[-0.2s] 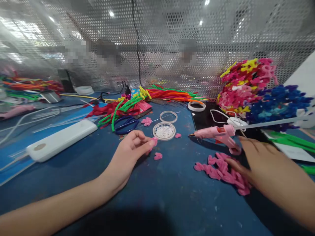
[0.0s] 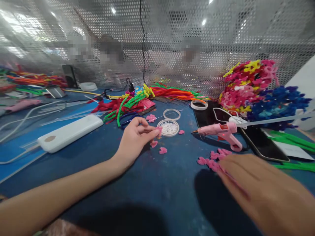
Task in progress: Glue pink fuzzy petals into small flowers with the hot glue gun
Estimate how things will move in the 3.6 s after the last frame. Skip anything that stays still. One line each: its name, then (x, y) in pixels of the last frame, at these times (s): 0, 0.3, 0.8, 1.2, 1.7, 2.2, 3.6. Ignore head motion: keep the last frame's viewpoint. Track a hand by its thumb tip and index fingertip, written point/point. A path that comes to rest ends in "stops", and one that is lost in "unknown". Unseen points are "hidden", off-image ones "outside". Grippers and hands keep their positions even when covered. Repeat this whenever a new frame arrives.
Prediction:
pink fuzzy petal: (159, 130) (156, 130) (173, 151) (183, 164) (185, 166) (186, 168) (185, 164)
pink fuzzy petal: (163, 150) (171, 154) (190, 164) (193, 167) (192, 167) (193, 166) (194, 165)
left hand: (161, 132)/(148, 128) (159, 131)/(147, 126) (175, 152)/(160, 145) (186, 167)/(171, 157) (186, 171)/(173, 161) (187, 172)/(174, 160) (185, 166)/(172, 156)
right hand: (217, 183)/(202, 174) (165, 152)/(161, 153) (191, 165)/(188, 165) (193, 167)/(195, 169) stops

